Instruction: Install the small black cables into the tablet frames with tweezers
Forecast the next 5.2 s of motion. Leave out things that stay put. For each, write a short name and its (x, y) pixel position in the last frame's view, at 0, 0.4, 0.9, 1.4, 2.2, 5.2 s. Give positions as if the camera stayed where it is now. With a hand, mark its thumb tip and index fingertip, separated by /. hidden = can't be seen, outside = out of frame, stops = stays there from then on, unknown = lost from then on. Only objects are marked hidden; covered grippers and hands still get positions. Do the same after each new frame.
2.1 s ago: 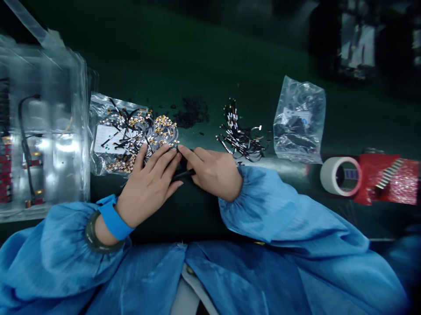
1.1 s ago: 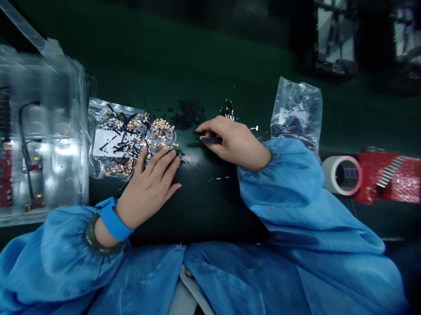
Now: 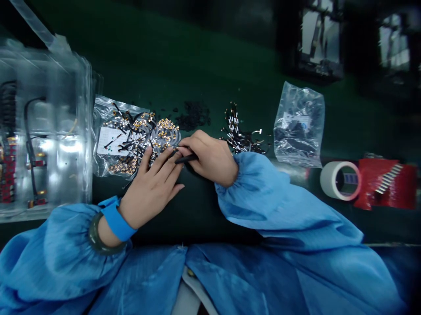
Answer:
black tweezers: (186, 158) (183, 172) (193, 165) (186, 152) (184, 157) (384, 205)
tablet frame with screen: (320, 39) (320, 39) (320, 39) (320, 39) (320, 39) (210, 227)
left hand: (181, 182)/(185, 164) (181, 182)/(184, 164) (181, 182)/(185, 164) (182, 183)/(184, 161) (182, 183)/(184, 162) (171, 180)/(170, 157)
right hand: (181, 149)/(178, 147) (187, 163)/(176, 145) (193, 154)/(182, 141) (183, 144)/(178, 142) (180, 150)/(181, 150) (398, 191)/(339, 181)

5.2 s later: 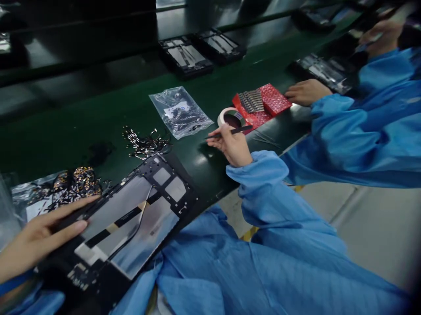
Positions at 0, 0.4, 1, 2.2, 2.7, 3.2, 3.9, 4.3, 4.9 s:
black tweezers: (234, 131) (215, 125) (212, 124) (153, 166) (148, 173) (150, 172) (152, 172) (146, 167) (98, 222)
tablet frame with screen: (128, 226) (134, 223) (142, 220) (136, 226) (131, 236) stops
black tablet back cover: (187, 197) (152, 264) stops
small black cable with circuit board: hidden hidden hidden hidden hidden hidden hidden outside (74, 229)
right hand: (222, 122)/(214, 133) (199, 128)/(202, 125) (198, 125)/(202, 124) (132, 178)/(143, 176) (130, 187)/(134, 187) (133, 184)/(139, 182) (135, 186)/(140, 182) (133, 177)/(130, 185) (75, 230)/(74, 229)

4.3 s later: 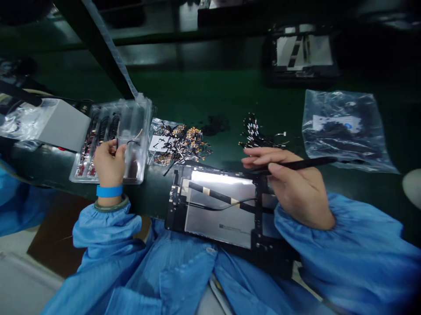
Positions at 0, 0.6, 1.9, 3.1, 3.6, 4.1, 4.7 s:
black tweezers: (296, 164) (218, 179) (260, 165) (334, 152) (255, 200) (233, 200) hidden
small black cable with circuit board: (116, 147) (196, 170) (228, 159) (286, 157) (264, 172) (261, 171) (256, 173)
left hand: (123, 146)/(121, 145) (219, 184)/(209, 199) (218, 172)/(220, 167) (155, 156)/(153, 156) unknown
right hand: (262, 163)/(252, 167) (201, 172)/(197, 170) (226, 155)/(217, 160) (279, 146)/(287, 139) (247, 183)/(238, 180) (242, 183)/(232, 180) (244, 187)/(238, 182)

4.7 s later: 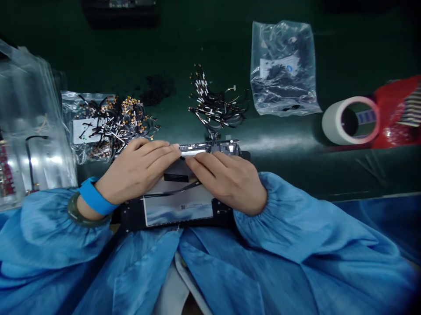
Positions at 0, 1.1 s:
right hand: (195, 165)/(190, 160) (209, 167)/(200, 159)

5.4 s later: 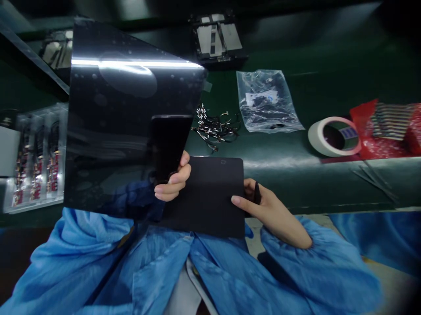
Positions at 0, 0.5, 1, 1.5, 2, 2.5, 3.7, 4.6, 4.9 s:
black tweezers: (257, 192) (253, 195) (272, 192) (222, 94) (192, 38) hidden (313, 125) (291, 134) (225, 145)
tablet frame with screen: hidden hidden (191, 181) (142, 40) (64, 42) stops
black tablet back cover: (201, 197) (201, 195) (198, 213) (155, 65) (88, 61) stops
tablet frame with screen: (217, 38) (217, 38) (217, 38) (185, 37) (170, 36) hidden (198, 188) (208, 189) (200, 194)
right hand: (229, 195)/(231, 192) (230, 195)/(231, 189) (242, 184)/(233, 166) (187, 31)/(180, 51) (184, 40)/(189, 41) unknown

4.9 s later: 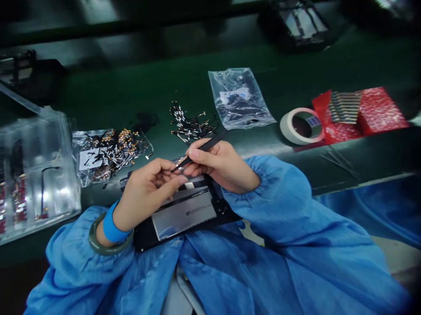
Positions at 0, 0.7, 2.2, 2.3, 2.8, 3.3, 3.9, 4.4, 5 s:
black tweezers: (199, 151) (198, 145) (197, 158) (167, 172) (175, 164) (182, 156) (178, 155) (190, 173) hidden
tablet frame with screen: (179, 206) (173, 196) (170, 206) (170, 206) (170, 206) (170, 206) (170, 206) (174, 198) (181, 198)
small black cable with circuit board: (43, 188) (43, 188) (71, 188) (134, 173) (153, 172) (149, 159) (156, 169) (190, 153) (193, 158)
left hand: (188, 179)/(179, 174) (149, 173)/(140, 160) (73, 185)/(74, 184) (123, 181)/(122, 182) (152, 179)/(153, 177) (155, 172)/(157, 172) (138, 162)/(138, 157) (73, 205)/(81, 194) (146, 189)/(149, 182)
right hand: (186, 151)/(188, 156) (176, 150)/(183, 152) (178, 163)/(169, 163) (155, 175)/(150, 169) (157, 176)/(153, 174) (153, 161)/(151, 156) (152, 163)/(155, 170) (190, 163)/(179, 158) (186, 174)/(178, 168)

